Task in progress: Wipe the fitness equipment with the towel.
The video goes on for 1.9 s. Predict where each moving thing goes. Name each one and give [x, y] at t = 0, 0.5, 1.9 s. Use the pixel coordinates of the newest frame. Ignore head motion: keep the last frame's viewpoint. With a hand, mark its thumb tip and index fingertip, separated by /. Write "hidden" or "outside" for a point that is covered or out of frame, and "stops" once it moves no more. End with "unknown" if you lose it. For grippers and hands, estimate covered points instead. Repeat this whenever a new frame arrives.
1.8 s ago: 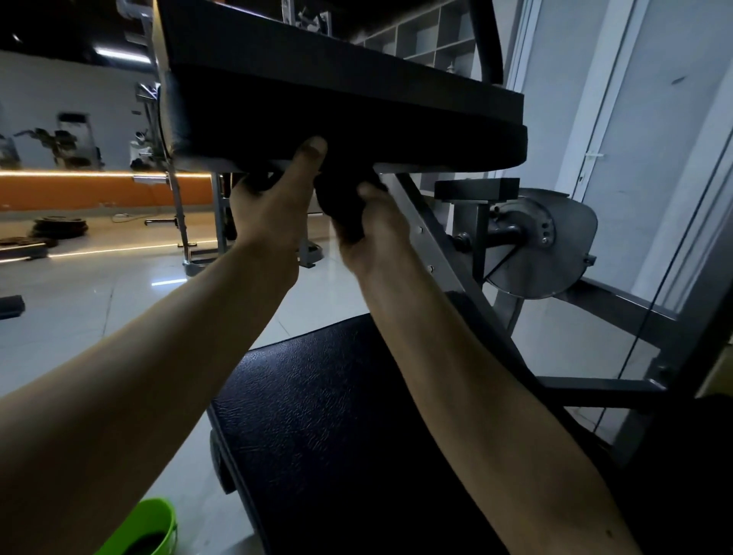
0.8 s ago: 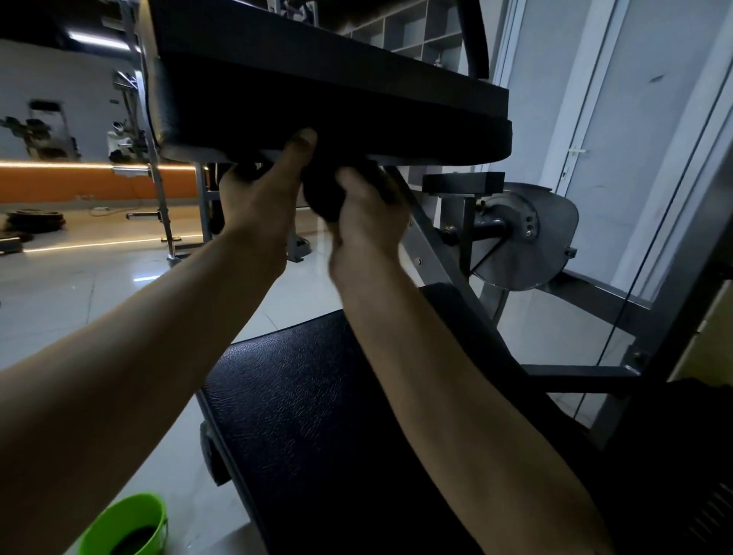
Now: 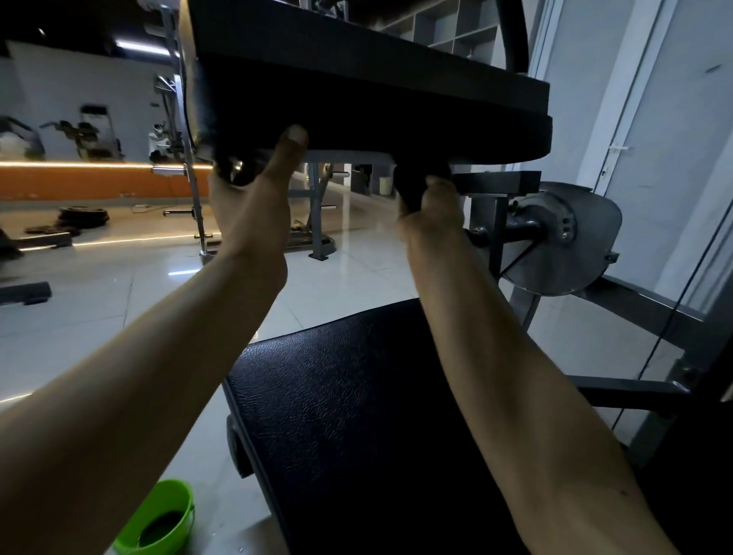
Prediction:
dark towel: [413, 183] [404, 182] [295, 193]
left hand: [305, 138]/[263, 138] [305, 134]/[272, 136] [254, 136]/[228, 134]
right hand: [414, 186]/[398, 184] [371, 189]/[362, 189] [313, 185]/[313, 179]

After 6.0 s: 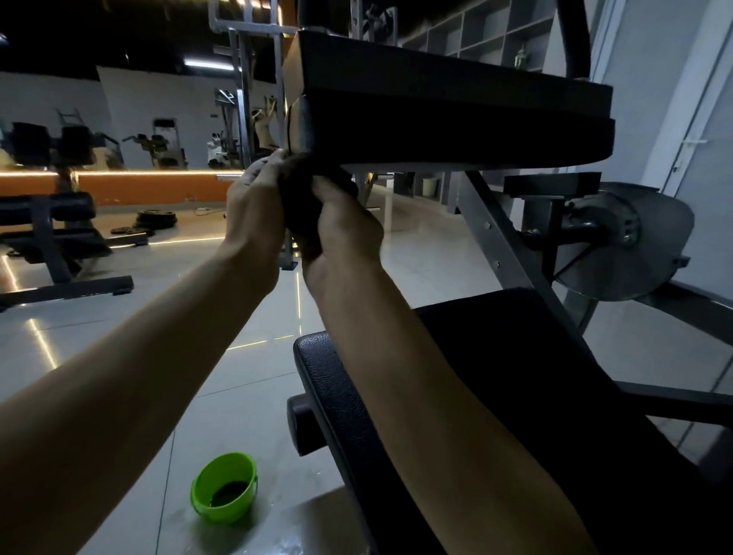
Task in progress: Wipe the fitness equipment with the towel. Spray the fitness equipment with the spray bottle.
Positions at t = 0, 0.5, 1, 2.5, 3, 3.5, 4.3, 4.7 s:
dark towel: hidden hidden [281, 191] [292, 173] [378, 236] [246, 251] outside outside

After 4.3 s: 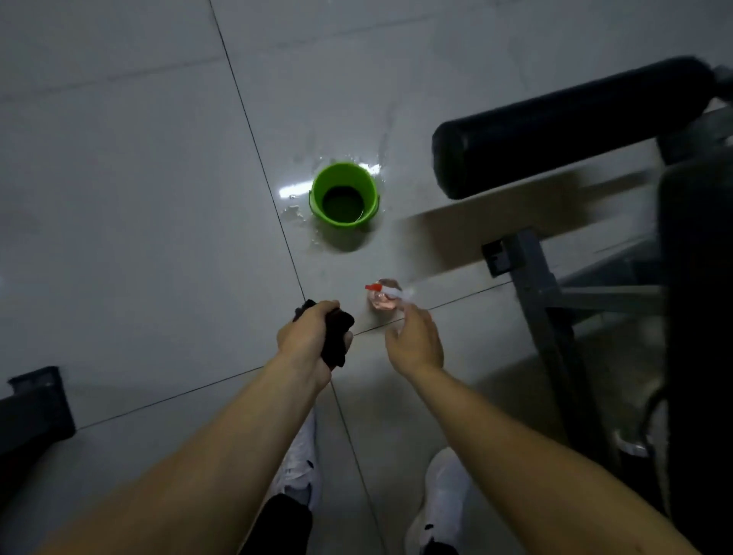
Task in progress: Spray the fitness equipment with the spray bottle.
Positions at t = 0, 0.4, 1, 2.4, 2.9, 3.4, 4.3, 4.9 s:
dark towel: [331, 332] [311, 313] hidden hidden hidden hidden hidden hidden
left hand: [341, 307]/[337, 315] [317, 285]/[313, 296] unknown
right hand: [389, 323]/[396, 303] [389, 297]/[394, 295] unknown

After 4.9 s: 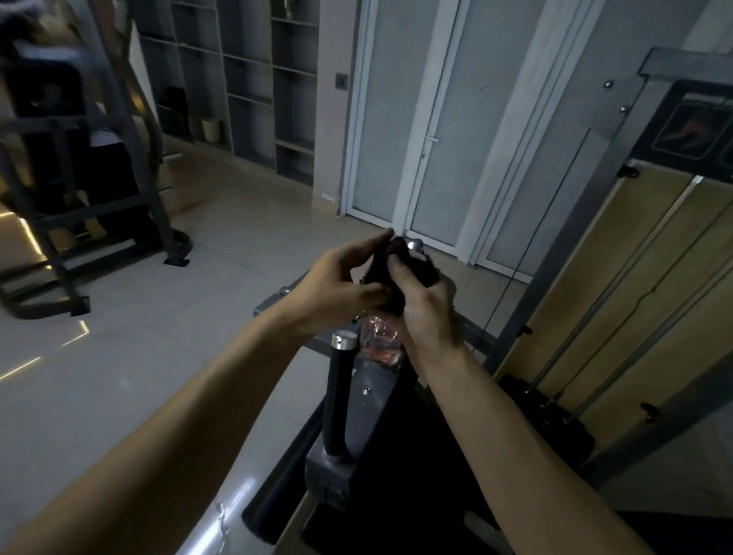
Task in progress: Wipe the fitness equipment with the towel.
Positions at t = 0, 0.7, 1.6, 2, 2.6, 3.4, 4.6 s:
dark towel: [392, 275] [343, 416] [343, 471] [358, 392] [316, 400] [330, 438] [298, 425]
left hand: [386, 289]/[386, 236] [306, 398]/[330, 374] [287, 408]/[308, 387] [306, 405]/[330, 382] [290, 395]/[310, 379] [321, 453]/[325, 399] [272, 439]/[290, 442]
right hand: [393, 259]/[388, 252] [337, 433]/[334, 395] [337, 481]/[326, 448] [351, 405]/[355, 372] [307, 414]/[316, 376] [347, 446]/[351, 389] [371, 404]/[356, 374]

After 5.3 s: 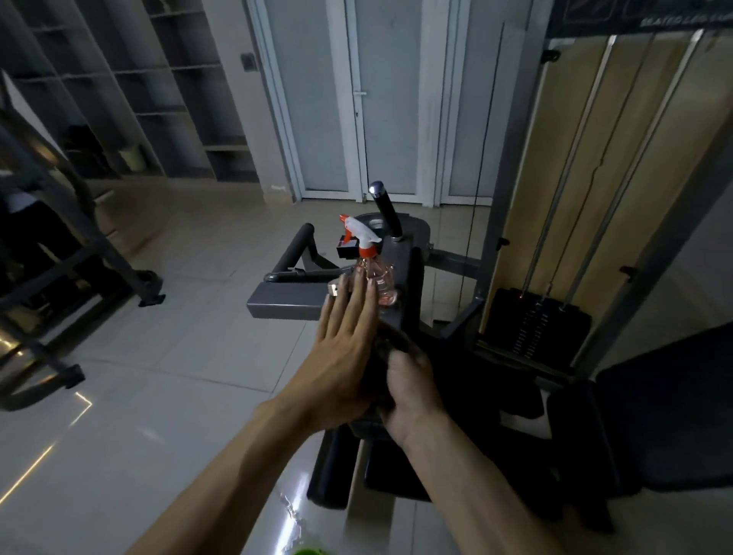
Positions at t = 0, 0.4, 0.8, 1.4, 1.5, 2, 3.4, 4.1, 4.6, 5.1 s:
dark towel: [384, 364] [356, 295] [385, 381] [349, 353] [354, 345] [354, 346] [375, 300] [333, 318] [354, 381] [350, 402]
left hand: [385, 375]/[359, 276] [311, 320]/[330, 278] [309, 325]/[332, 282] [308, 317]/[328, 282] [308, 316]/[328, 281] [311, 316]/[330, 283] [285, 319]/[305, 287] [288, 340]/[304, 312] [298, 361]/[312, 331] [269, 374]/[282, 344]
right hand: [377, 327]/[375, 313] [341, 296]/[342, 279] [385, 390]/[387, 358] [328, 354]/[351, 328] [332, 344]/[342, 338] [329, 345]/[343, 344] [370, 261]/[375, 272] [326, 327]/[324, 291] [346, 375]/[333, 333] [356, 407]/[347, 410]

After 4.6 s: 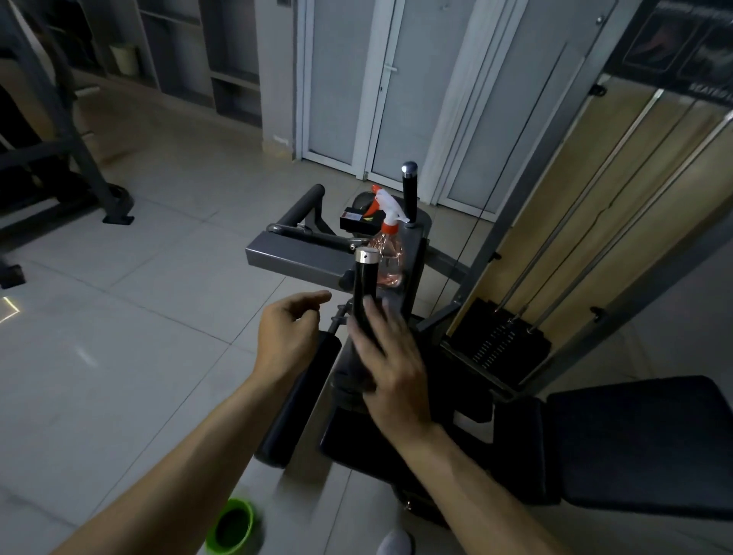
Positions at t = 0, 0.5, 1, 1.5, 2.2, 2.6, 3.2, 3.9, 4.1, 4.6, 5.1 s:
dark towel: [364, 349] [345, 368] [379, 303] [425, 303] [399, 192] [393, 211] [426, 214] [401, 205] [381, 177] [386, 166] [454, 152]
clear spray bottle with red and white trigger: [388, 251] [388, 251] [388, 251] [388, 251] [388, 251] [400, 250] [474, 289] [463, 247] [435, 239] [411, 235] [430, 226]
left hand: [308, 317]/[328, 291] [277, 323]/[297, 296] [331, 346]/[355, 314] [385, 299]/[380, 261] [408, 220]/[400, 176] [407, 237]/[390, 196] [432, 226]/[431, 199] [411, 220]/[401, 193] [396, 191]/[377, 166] [397, 180]/[393, 151] [453, 134]/[461, 148]
right hand: [357, 341]/[355, 298] [350, 375]/[338, 375] [366, 309]/[380, 274] [406, 307]/[431, 272] [405, 246]/[412, 212] [390, 229]/[384, 215] [454, 251]/[451, 250] [437, 209]/[437, 204] [410, 202]/[411, 193] [391, 222]/[400, 182] [446, 156]/[448, 131]

